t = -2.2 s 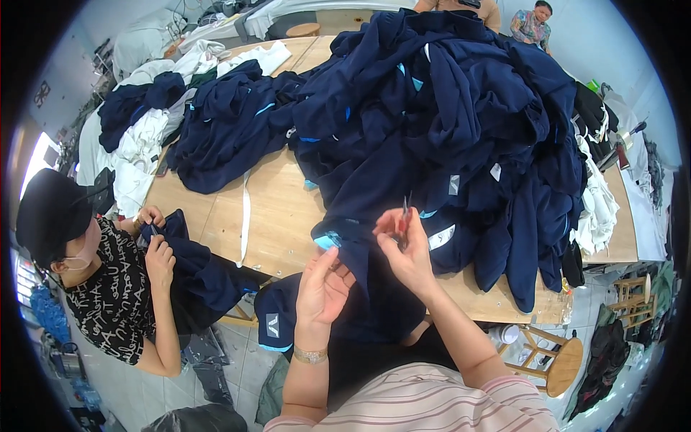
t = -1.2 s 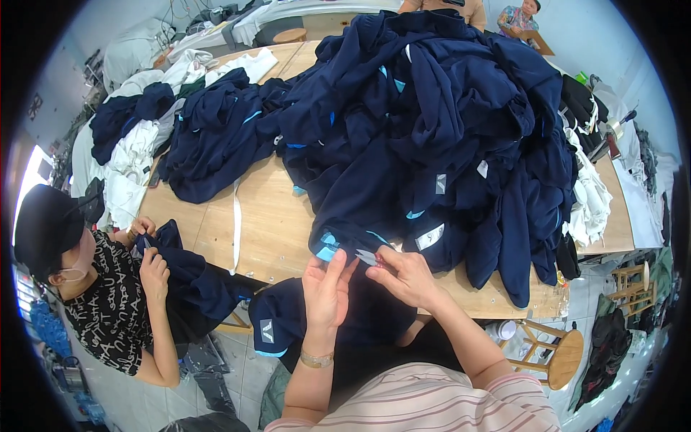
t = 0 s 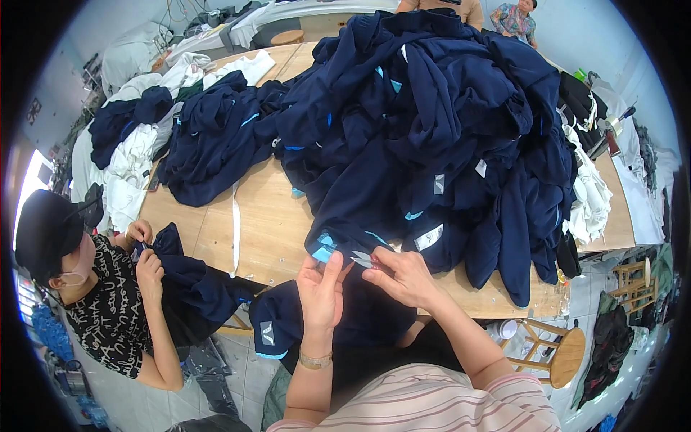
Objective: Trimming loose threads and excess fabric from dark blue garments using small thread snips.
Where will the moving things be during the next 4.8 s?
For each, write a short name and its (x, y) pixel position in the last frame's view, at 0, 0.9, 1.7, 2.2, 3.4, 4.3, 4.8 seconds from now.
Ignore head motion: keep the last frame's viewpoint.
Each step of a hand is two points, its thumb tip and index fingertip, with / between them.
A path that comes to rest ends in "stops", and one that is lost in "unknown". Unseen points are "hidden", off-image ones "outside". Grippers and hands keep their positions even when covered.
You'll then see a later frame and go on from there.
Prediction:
red-handled thread snips: (370, 262) (369, 262) (374, 258) hidden (395, 260) (417, 285) (532, 225)
navy garment with light blue trim: (351, 300) (351, 299) (353, 298) (340, 300) (338, 297) (350, 290) (357, 275)
left hand: (333, 254)/(333, 245) (336, 253)/(341, 246) (337, 253)/(349, 249) (383, 248)/(388, 258) (303, 286)/(303, 281) (344, 280)/(356, 299) (298, 268)/(281, 259)
right hand: (364, 273)/(385, 270) (364, 275)/(388, 266) (367, 269)/(389, 266) (387, 249)/(396, 242) (390, 261)/(392, 253) (409, 285)/(414, 278) (513, 207)/(518, 210)

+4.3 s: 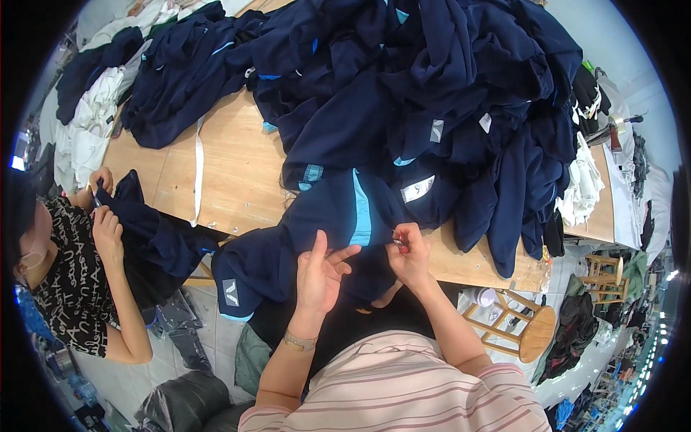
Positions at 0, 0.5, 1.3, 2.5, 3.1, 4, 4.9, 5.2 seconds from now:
red-handled thread snips: (398, 242) (543, 200) (332, 180) (363, 174) (375, 193) (371, 204) (417, 225) (428, 218)
navy garment with light blue trim: (324, 243) (336, 233) (314, 247) (320, 247) (338, 250) (341, 254) (309, 265) (309, 265)
left hand: (318, 232)/(330, 255) (263, 220)/(244, 209) (292, 177)/(299, 199) (310, 190)/(315, 190) (344, 209)/(344, 197) (350, 213)/(345, 201) (229, 307)/(241, 312) (249, 287)/(263, 283)
right hand: (390, 240)/(396, 233) (524, 174)/(532, 180) (321, 193)/(317, 199) (340, 180)/(341, 184) (369, 198)/(371, 202) (362, 210)/(372, 208) (412, 227)/(418, 218) (423, 223)/(424, 214)

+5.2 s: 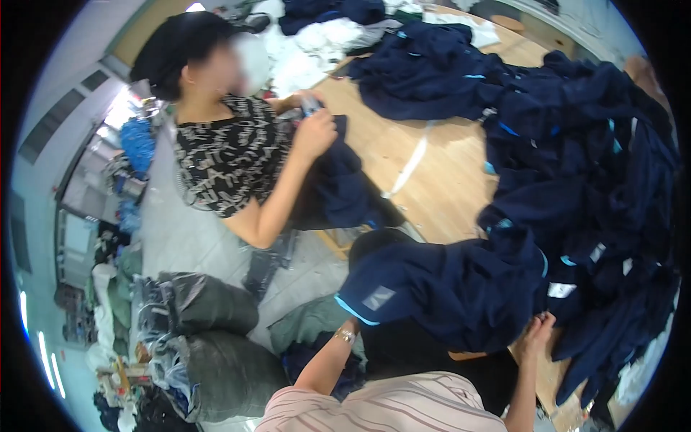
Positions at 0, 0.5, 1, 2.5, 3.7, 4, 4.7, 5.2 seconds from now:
red-handled thread snips: (543, 318) (524, 313) (524, 312) (522, 280) hidden (616, 344) (579, 308) (570, 328)
navy garment with light blue trim: (453, 289) (453, 289) (453, 289) (453, 289) (628, 280) (573, 272) (531, 266) (506, 256)
left hand: (374, 273)/(386, 279) (398, 193)/(390, 223) (421, 190)/(390, 217) (423, 225)/(422, 228) (563, 270)/(551, 246) (546, 174)/(535, 135) (494, 211)/(492, 202) (416, 225)/(412, 222)
right hand: (537, 319)/(543, 312) (516, 315)/(527, 299) (517, 312)/(528, 306) (511, 279)/(521, 280) unknown

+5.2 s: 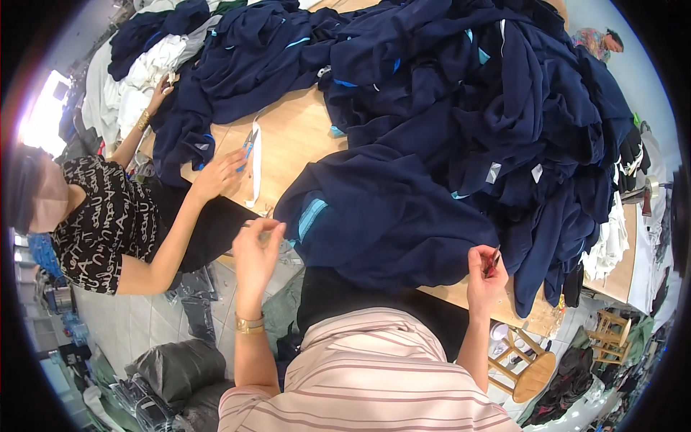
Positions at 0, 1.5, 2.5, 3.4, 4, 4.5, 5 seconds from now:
red-handled thread snips: (492, 261) (435, 261) (484, 257) (458, 251) (465, 258) (465, 255) (458, 284)
navy garment with light blue trim: (383, 221) (423, 225) (446, 236) (439, 229) (451, 236) (437, 230) (438, 229)
left hand: (280, 228)/(275, 226) (400, 237)/(401, 249) (443, 232)/(446, 244) (436, 234)/(449, 239) (448, 245)/(458, 253) (436, 238)/(451, 245) (438, 239)/(434, 263)
right hand: (474, 250)/(474, 253) (416, 248)/(418, 242) (460, 253)/(471, 234) (452, 255)/(464, 247) (460, 262)/(472, 255) (458, 260)/(469, 252) (450, 260)/(468, 249)

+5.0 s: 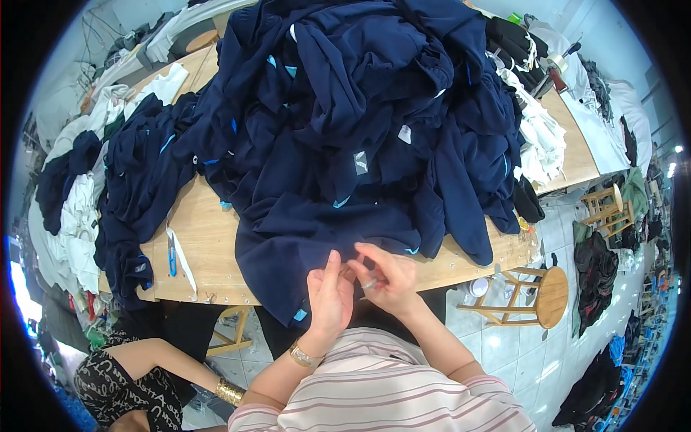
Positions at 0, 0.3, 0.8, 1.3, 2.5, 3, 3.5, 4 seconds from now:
red-handled thread snips: (374, 282) (372, 298) (368, 251) (365, 250) (374, 252) (411, 213) (410, 221) (408, 210)
navy garment with light blue trim: (315, 248) (316, 247) (320, 242) (320, 243) (312, 247) (344, 250) stops
left hand: (332, 254)/(340, 276) (327, 247)/(338, 273) (322, 247)/(341, 259) (323, 247)/(341, 258) (330, 244)/(349, 248) (351, 230)/(338, 206) (348, 214)/(350, 224) (341, 212)/(344, 223)
right hand: (355, 266)/(364, 247) (353, 278)/(358, 270) (359, 258)/(375, 251) (356, 257)/(374, 247) (356, 248)/(370, 238) (384, 225)/(397, 227) (380, 230)/(400, 229) (375, 223)/(394, 222)

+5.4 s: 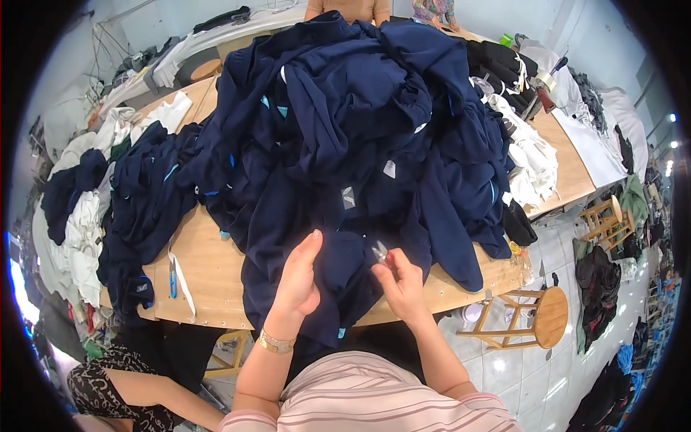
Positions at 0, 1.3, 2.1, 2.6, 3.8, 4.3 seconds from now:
red-handled thread snips: (383, 257) (367, 249) (379, 221) (369, 262) (363, 230) (385, 221)
navy garment with light blue trim: (329, 281) (329, 269) (326, 257) (317, 257) stops
left hand: (316, 233)/(330, 237) (326, 229)/(330, 239) (320, 211)/(323, 221) (316, 209)/(318, 217) (318, 212)/(322, 220) (290, 206)/(283, 205)
right hand: (374, 265)/(384, 265) (363, 259)/(375, 259) (367, 233)/(378, 223) (350, 250)/(348, 238) (354, 237)/(374, 233) (356, 225)/(369, 224)

